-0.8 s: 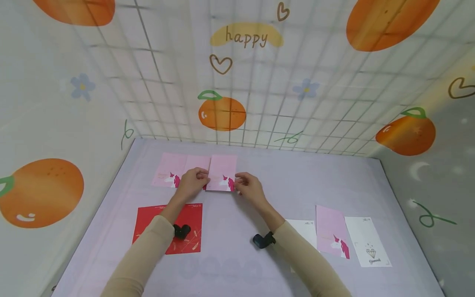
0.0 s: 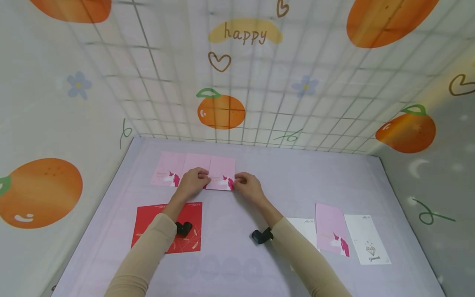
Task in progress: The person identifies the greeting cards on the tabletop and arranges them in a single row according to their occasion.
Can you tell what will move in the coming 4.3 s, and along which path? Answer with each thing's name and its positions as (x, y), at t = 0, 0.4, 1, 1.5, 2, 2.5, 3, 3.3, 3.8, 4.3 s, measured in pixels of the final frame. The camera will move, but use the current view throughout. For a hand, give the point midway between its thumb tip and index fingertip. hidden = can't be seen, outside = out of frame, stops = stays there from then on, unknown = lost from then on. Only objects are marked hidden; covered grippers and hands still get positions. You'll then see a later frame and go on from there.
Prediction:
left hand: (208, 176) (208, 177) (208, 176) (218, 178) (227, 188) (236, 196) (253, 200) (269, 202) (299, 202) (317, 206)
right hand: (233, 180) (233, 180) (233, 180) (239, 181) (253, 187) (270, 194) (292, 200) (309, 201) (338, 204) (341, 210)

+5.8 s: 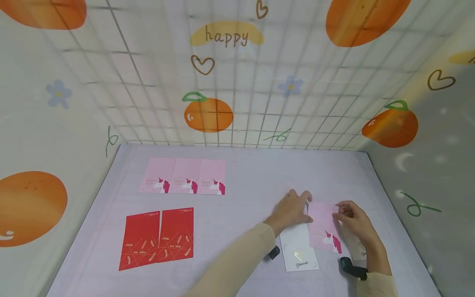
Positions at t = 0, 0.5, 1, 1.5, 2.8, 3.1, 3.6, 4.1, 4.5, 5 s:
pink unicorn greeting card: (324, 228) (325, 227) (327, 226) (324, 218) (270, 209) (264, 212) (258, 209) (249, 202) (248, 202) (245, 194)
left hand: (310, 210) (309, 210) (309, 207) (303, 201) (255, 215) (250, 218) (243, 216) (236, 209) (234, 210) (230, 199)
right hand: (332, 209) (334, 207) (338, 206) (339, 198) (284, 187) (277, 189) (273, 189) (265, 206) (262, 208) (259, 199)

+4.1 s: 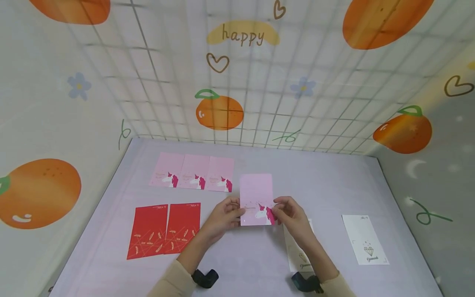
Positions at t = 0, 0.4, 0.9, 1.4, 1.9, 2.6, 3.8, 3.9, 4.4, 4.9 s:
pink unicorn greeting card: (257, 200) (256, 200) (253, 192) (247, 174) stops
left hand: (243, 207) (241, 207) (238, 196) (232, 178) (233, 179) (234, 181) (241, 182) (242, 183) (240, 194) (236, 205)
right hand: (272, 205) (269, 207) (266, 198) (259, 181) (257, 181) (257, 183) (260, 184) (261, 184) (265, 192) (269, 199)

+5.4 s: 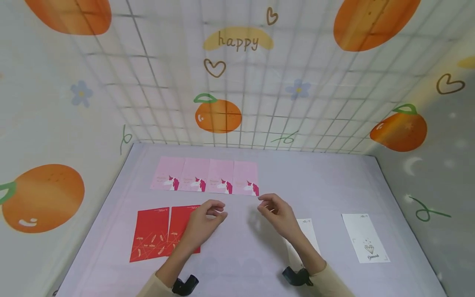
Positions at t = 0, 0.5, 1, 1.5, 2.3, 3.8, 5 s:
red greeting card with gold pattern: (181, 228) (181, 228) (181, 228) (181, 228) (181, 228) (183, 227) (200, 213)
left hand: (225, 210) (208, 211) (194, 213) (181, 211) (175, 214) (174, 219) (190, 213)
right hand: (258, 203) (239, 202) (224, 204) (209, 203) (197, 210) (194, 211) (215, 200)

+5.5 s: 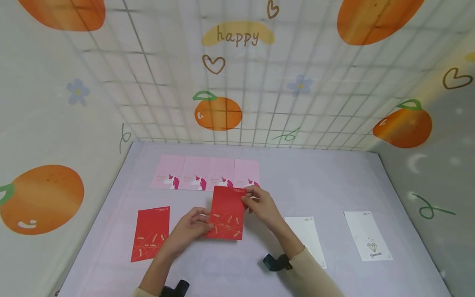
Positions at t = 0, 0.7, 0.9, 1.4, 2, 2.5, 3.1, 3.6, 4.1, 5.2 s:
red greeting card with gold pattern: (226, 213) (233, 217) (233, 217) (229, 209) (229, 208) (239, 198) (263, 180) (273, 175) stops
left hand: (210, 220) (217, 224) (217, 224) (215, 218) (214, 218) (223, 206) (247, 186) (258, 180) (259, 182) (260, 184)
right hand: (239, 195) (245, 199) (245, 199) (246, 209) (245, 214) (253, 206) (276, 187) (286, 181) stops

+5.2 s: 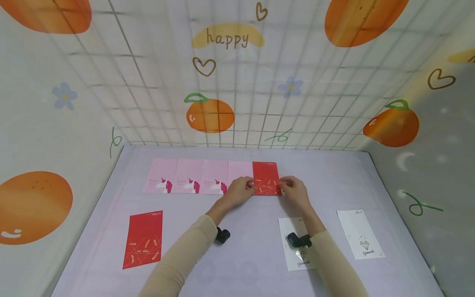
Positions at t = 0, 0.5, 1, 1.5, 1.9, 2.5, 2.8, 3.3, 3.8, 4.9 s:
left hand: (254, 185) (254, 185) (245, 184) (225, 193) (207, 198) (173, 204) (155, 208) (134, 211) (129, 213) (134, 221)
right hand: (278, 181) (279, 182) (274, 181) (260, 187) (244, 191) (218, 193) (204, 195) (185, 198) (168, 204) (160, 214)

